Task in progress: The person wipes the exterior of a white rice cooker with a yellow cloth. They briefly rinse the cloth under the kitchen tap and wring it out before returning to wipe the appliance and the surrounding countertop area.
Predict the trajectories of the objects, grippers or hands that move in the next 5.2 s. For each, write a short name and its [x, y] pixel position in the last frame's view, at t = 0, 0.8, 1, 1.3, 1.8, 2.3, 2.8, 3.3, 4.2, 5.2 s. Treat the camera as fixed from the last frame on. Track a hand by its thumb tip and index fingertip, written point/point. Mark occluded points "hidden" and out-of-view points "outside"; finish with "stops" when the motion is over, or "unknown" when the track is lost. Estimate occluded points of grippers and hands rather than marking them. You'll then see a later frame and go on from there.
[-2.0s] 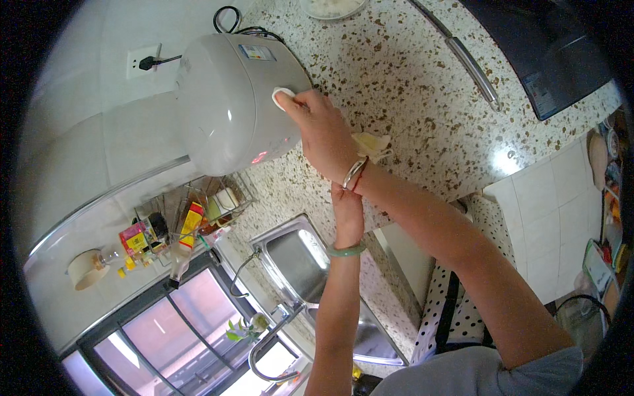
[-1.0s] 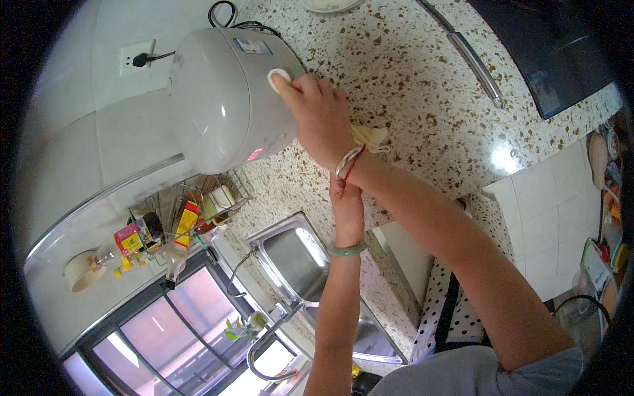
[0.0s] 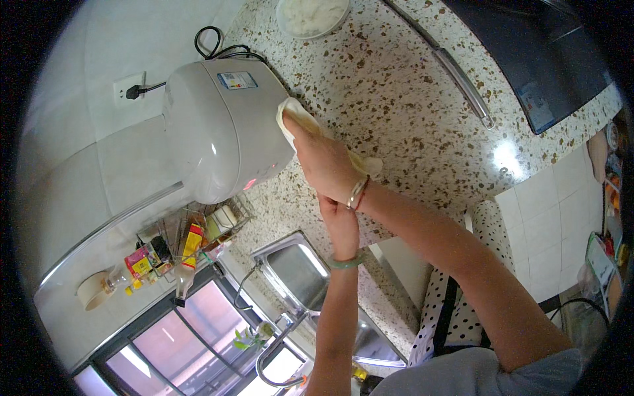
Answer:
pale yellow cloth: [315, 126] [335, 144] [306, 95] [300, 95] [347, 123] [330, 102] [340, 114] [333, 118] [333, 136] [307, 158]
left hand: [347, 188]/[337, 177] [364, 170]/[345, 149] [362, 175]/[346, 154] [362, 172]/[347, 153] [363, 175]/[349, 152] [364, 174]/[344, 146] [365, 175]/[357, 153] [366, 179]/[360, 161] [312, 187]/[316, 168] [325, 175]/[324, 160]
right hand: [301, 151]/[289, 120] [286, 96]/[272, 80] [294, 111]/[275, 96] [302, 115]/[280, 100] [290, 107]/[268, 95] [278, 92]/[258, 78] [310, 127]/[298, 114] [281, 140]/[257, 120] [299, 176]/[300, 169] [278, 137]/[287, 131]

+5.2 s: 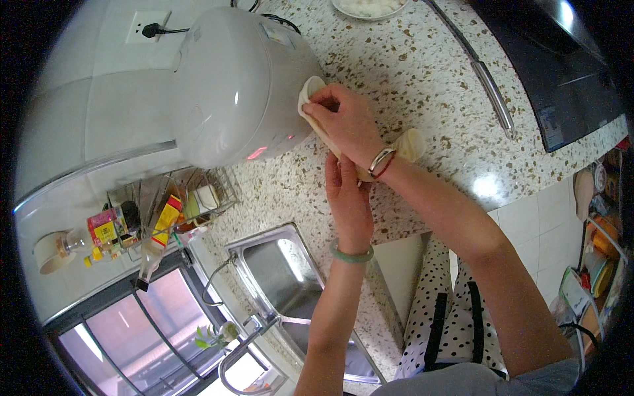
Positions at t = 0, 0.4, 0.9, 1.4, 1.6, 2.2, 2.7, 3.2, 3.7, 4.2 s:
pale yellow cloth: [327, 137] [333, 134] [333, 149] [363, 120] [364, 129] [376, 151] [381, 153] [380, 156] [373, 151] [374, 152]
left hand: [343, 158]/[342, 144] [358, 162]/[352, 145] [331, 173]/[337, 156] [356, 176]/[348, 157] [353, 178]/[346, 161] [355, 178]/[348, 161] [350, 174]/[349, 159] [356, 178]/[353, 162] [354, 180]/[351, 166] [359, 181]/[354, 164]
right hand: [304, 105]/[313, 103] [314, 101]/[323, 106] [324, 128]/[319, 107] [325, 125]/[309, 101] [322, 128]/[306, 103] [320, 118]/[302, 90] [329, 117]/[318, 89] [326, 128]/[314, 98] [312, 120]/[298, 87] [307, 122]/[298, 87]

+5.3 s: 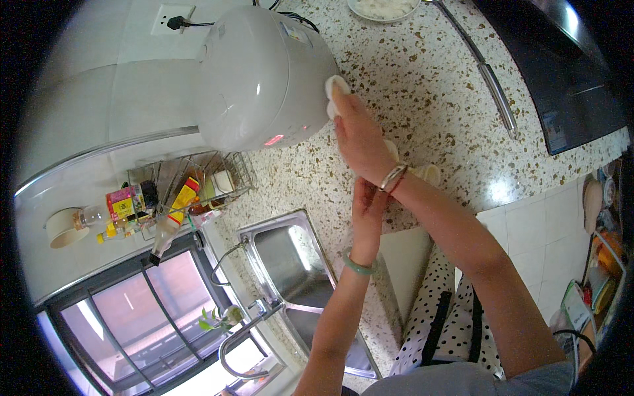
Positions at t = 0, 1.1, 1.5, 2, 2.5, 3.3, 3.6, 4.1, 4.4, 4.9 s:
pale yellow cloth: [391, 150] [348, 131] [353, 243] [351, 345] [324, 348] [323, 339] [323, 336] [337, 332] stops
left hand: [383, 188]/[378, 170] [371, 194]/[344, 174] [367, 256]/[344, 232] [334, 346]/[336, 331] [316, 351]/[316, 344] [305, 337]/[310, 331] [317, 333]/[321, 322] [325, 325]/[329, 318] [326, 325]/[330, 317] [321, 328]/[325, 317]
right hand: [336, 118]/[337, 86] [348, 166]/[329, 149] [347, 238]/[332, 235] [338, 330]/[341, 326] [269, 313]/[272, 298] [305, 334]/[313, 326] [313, 343]/[315, 336] [315, 329]/[321, 324] [315, 333]/[320, 328] [317, 322]/[324, 317]

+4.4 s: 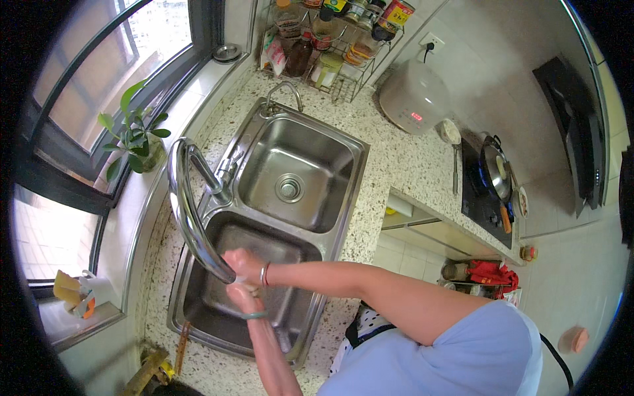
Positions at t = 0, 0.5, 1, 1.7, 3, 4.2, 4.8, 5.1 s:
pale yellow cloth: [250, 288] [250, 285] [253, 279] hidden [241, 278] [257, 280] [266, 269] [278, 260]
left hand: [219, 278]/[225, 271] [227, 273]/[234, 263] [231, 269]/[239, 262] [226, 276]/[237, 269] [227, 286]/[240, 275] [274, 278]/[278, 282] [281, 263]/[281, 265] [280, 250]/[285, 248]
right hand: [218, 276]/[225, 274] [226, 262]/[231, 263] [232, 269]/[236, 266] [232, 286]/[231, 280] [235, 274]/[236, 268] [229, 279]/[227, 284] [233, 258]/[242, 263] [238, 166]/[241, 158]

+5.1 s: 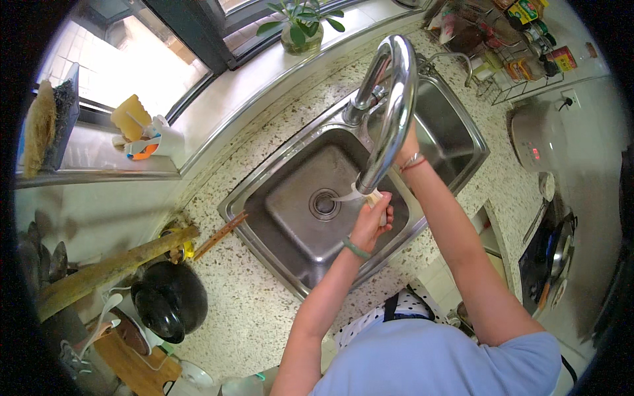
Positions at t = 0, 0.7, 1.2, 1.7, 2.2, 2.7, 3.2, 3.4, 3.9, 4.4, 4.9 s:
pale yellow cloth: [377, 204] [363, 220] [349, 213] [392, 216] [498, 242] [512, 253] [510, 240] [518, 227] [527, 217] [515, 221] [523, 182]
left hand: [386, 196]/[388, 197] [377, 222]/[378, 229] [360, 223]/[350, 214] [376, 198]/[379, 192] [505, 236]/[504, 220] [519, 237]/[516, 224] [518, 209]/[516, 194] [523, 200]/[524, 189] [532, 199]/[525, 209] [512, 214]/[503, 215] [514, 199]/[514, 189]
right hand: [390, 102]/[390, 97] [348, 205]/[337, 202] [344, 192]/[338, 198] [412, 230]/[409, 216] [503, 245]/[497, 244] [520, 251]/[513, 256] [513, 258]/[506, 256] [517, 250]/[511, 249] [536, 221]/[530, 209] [530, 218]/[525, 218] [517, 183]/[521, 178]

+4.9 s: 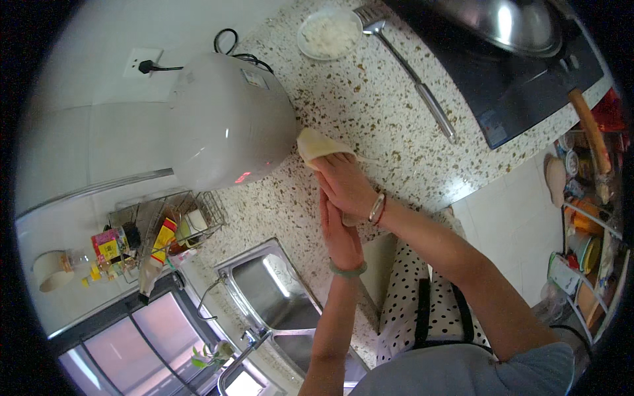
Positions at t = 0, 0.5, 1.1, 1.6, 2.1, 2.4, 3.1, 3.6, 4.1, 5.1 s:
pale yellow cloth: [321, 148] [299, 126] [297, 118] [288, 107] [278, 103] [278, 104] [281, 113] [279, 109] [257, 82] [266, 95]
left hand: [339, 204]/[328, 184] [307, 189]/[310, 171] [296, 190]/[308, 166] [293, 185]/[307, 160] [295, 185]/[307, 161] [301, 191]/[310, 168] [301, 191]/[317, 168] [310, 193]/[325, 172] [289, 184]/[303, 158] [298, 186]/[310, 162]
right hand: [318, 177]/[311, 159] [298, 157]/[289, 132] [291, 148]/[281, 123] [286, 135]/[275, 116] [281, 133]/[266, 114] [277, 131]/[267, 114] [277, 134]/[271, 119] [280, 137]/[266, 119] [251, 119]/[243, 101] [258, 125]/[252, 112]

